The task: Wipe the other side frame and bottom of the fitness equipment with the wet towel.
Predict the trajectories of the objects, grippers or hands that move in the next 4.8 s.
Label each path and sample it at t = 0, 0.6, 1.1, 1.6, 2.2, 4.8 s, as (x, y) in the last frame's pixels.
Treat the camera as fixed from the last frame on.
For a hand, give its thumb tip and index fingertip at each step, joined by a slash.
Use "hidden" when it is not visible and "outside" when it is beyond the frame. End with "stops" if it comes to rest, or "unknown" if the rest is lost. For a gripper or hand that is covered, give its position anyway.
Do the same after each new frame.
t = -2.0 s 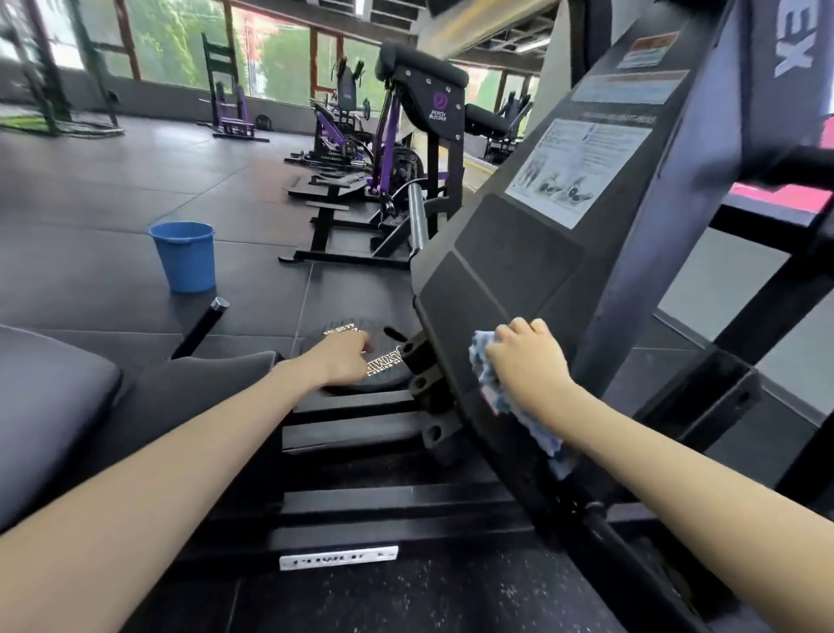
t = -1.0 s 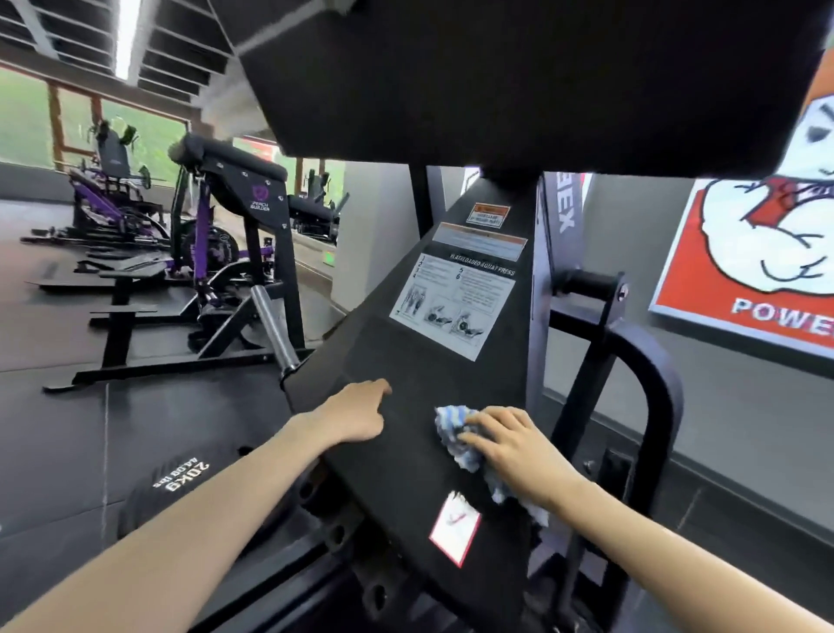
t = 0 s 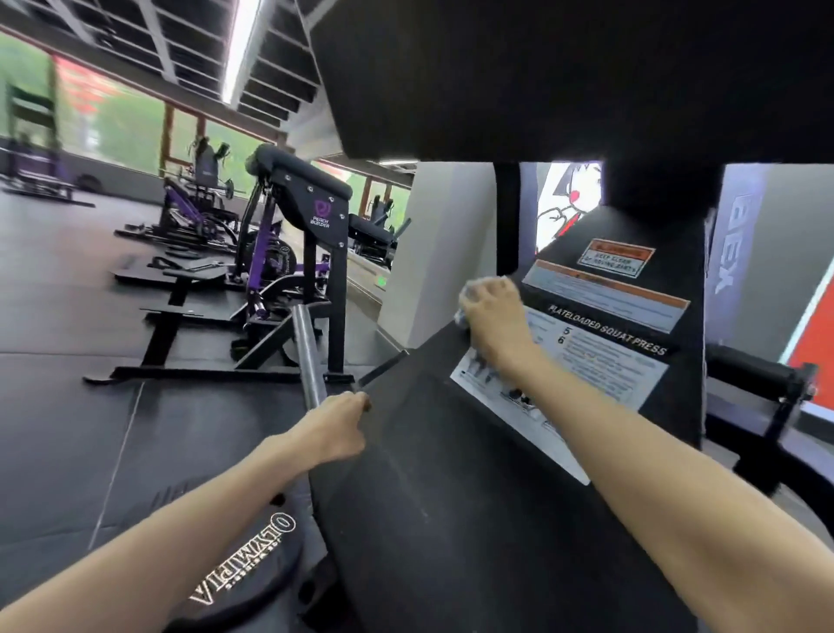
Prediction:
blue and white striped towel: (474, 298) (327, 445) (341, 445) (489, 336) (616, 417) (367, 610)
left hand: (349, 428)/(365, 401) (285, 451)/(290, 431) (275, 474)/(281, 449) (324, 500)/(328, 471) (331, 620)/(344, 568) outside
right hand: (472, 348)/(472, 326) (302, 456)/(297, 438) (340, 448)/(335, 443) (490, 350)/(463, 326) (637, 448)/(594, 396) outside/(347, 626)

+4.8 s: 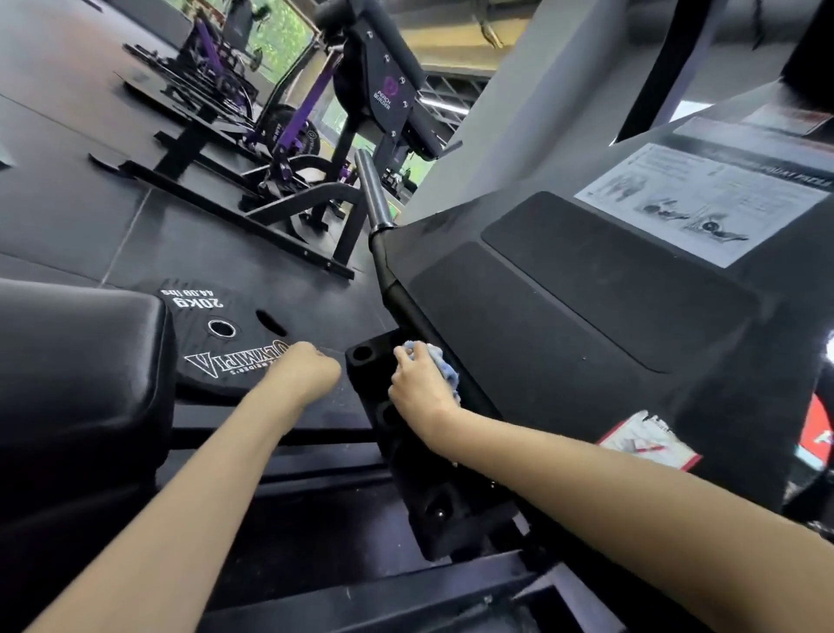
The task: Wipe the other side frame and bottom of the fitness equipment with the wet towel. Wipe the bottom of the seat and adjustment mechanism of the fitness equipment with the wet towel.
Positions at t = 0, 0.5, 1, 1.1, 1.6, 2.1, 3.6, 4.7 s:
blue and white striped towel: (437, 368) (522, 508) (562, 568) (582, 590) (461, 631) (473, 588) (439, 471) (376, 405)
left hand: (318, 370)/(331, 373) (382, 419)/(378, 428) (396, 452)/(401, 460) (386, 458)/(384, 460) (361, 480)/(360, 477) (352, 491)/(368, 495) (306, 433)/(322, 418) (262, 431)/(272, 405)
right hand: (415, 383)/(410, 380) (503, 506)/(500, 507) (586, 623)/(588, 622) (601, 620)/(602, 623) (486, 592)/(474, 570) (475, 560)/(470, 551) (383, 465)/(379, 462) (343, 421)/(341, 426)

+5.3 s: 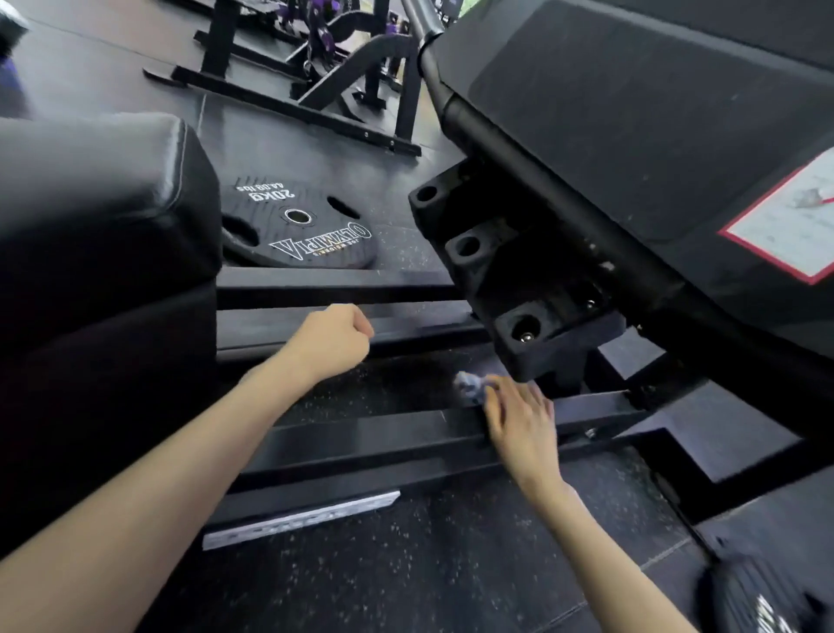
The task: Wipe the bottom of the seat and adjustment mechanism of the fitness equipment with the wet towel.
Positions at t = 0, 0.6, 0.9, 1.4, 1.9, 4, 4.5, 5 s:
blue and white striped towel: (472, 388) (539, 387) (592, 389) (583, 345) (600, 341) hidden (570, 445) hidden
left hand: (350, 332)/(372, 330) (427, 391)/(413, 398) (422, 401)/(409, 413) (416, 397)/(405, 408) (429, 393)/(397, 407) unknown
right hand: (490, 387)/(487, 390) (559, 389)/(550, 385) (608, 392)/(601, 388) (606, 337)/(606, 324) (548, 377)/(585, 341) unknown

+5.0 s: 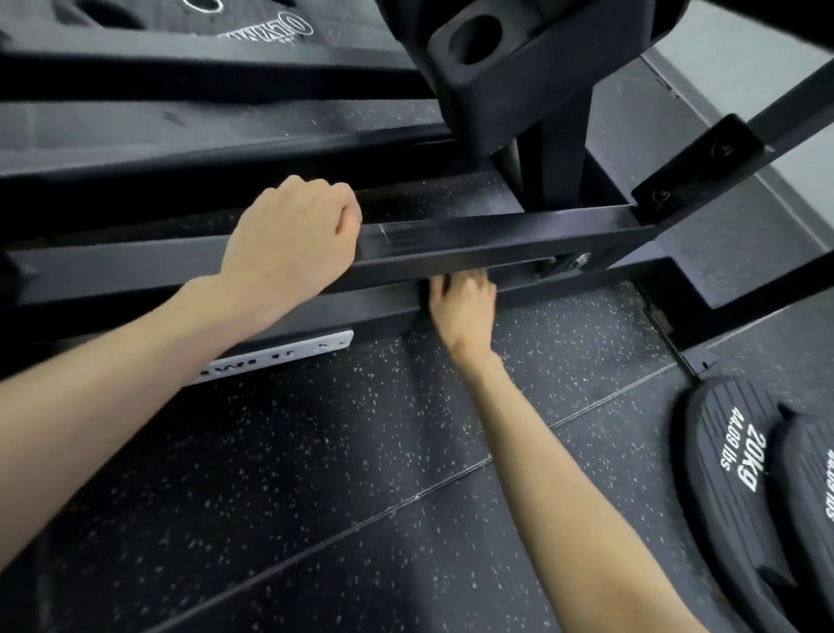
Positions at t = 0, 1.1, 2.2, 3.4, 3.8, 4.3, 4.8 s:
blue and white striped towel: hidden (345, 313) (525, 290) (57, 230) outside outside outside
left hand: (345, 194)/(342, 225) (130, 400)/(137, 331) (245, 366)/(216, 297) (12, 307)/(106, 283) outside outside outside
right hand: (444, 274)/(443, 286) (372, 355)/(336, 296) (546, 288)/(561, 271) (128, 311)/(82, 291) outside outside outside

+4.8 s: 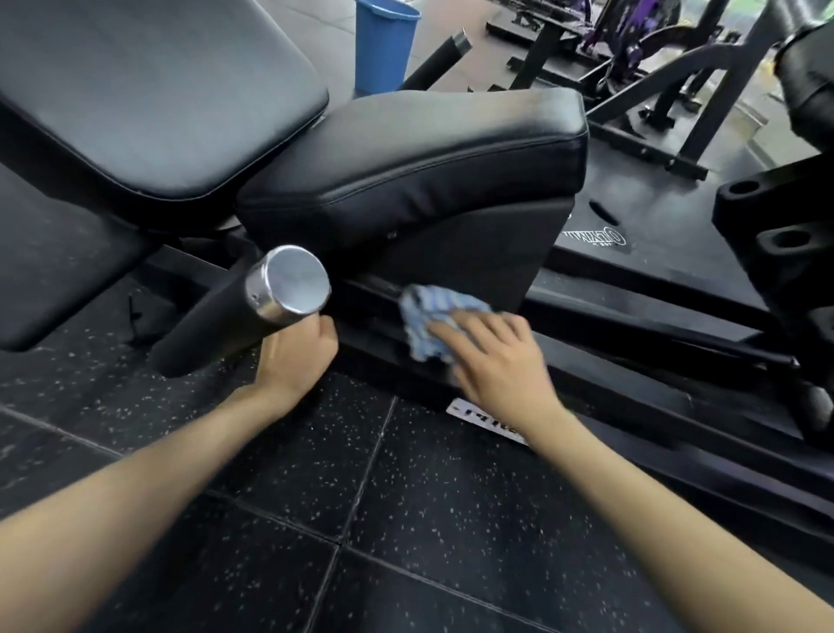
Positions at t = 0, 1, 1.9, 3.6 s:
blue and white striped towel: (437, 320) (599, 394) (690, 391) (332, 369)
left hand: (314, 319)/(313, 319) (391, 355)/(408, 328) (451, 384)/(487, 374) (265, 351)/(276, 316)
right hand: (458, 358)/(439, 325) (616, 425)/(575, 389) (691, 406)/(683, 379) (320, 395)/(293, 367)

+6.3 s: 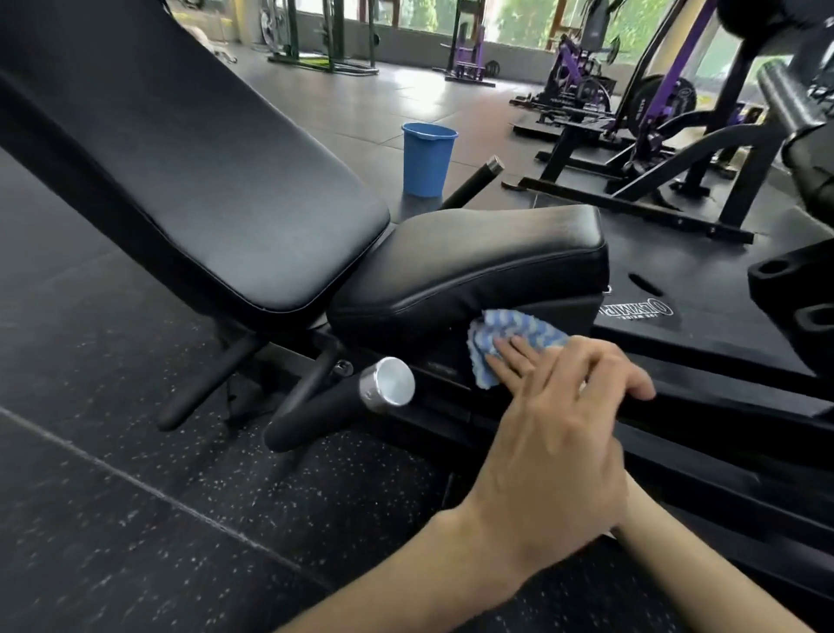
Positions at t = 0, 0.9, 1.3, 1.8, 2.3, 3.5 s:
blue and white striped towel: hidden (290, 392) (291, 396) (342, 377) (225, 412) (180, 362)
left hand: (581, 421)/(630, 382) (179, 321)/(223, 297) (214, 345)/(248, 334) (244, 347)/(276, 338) (187, 354)/(219, 333) (105, 372)/(136, 356)

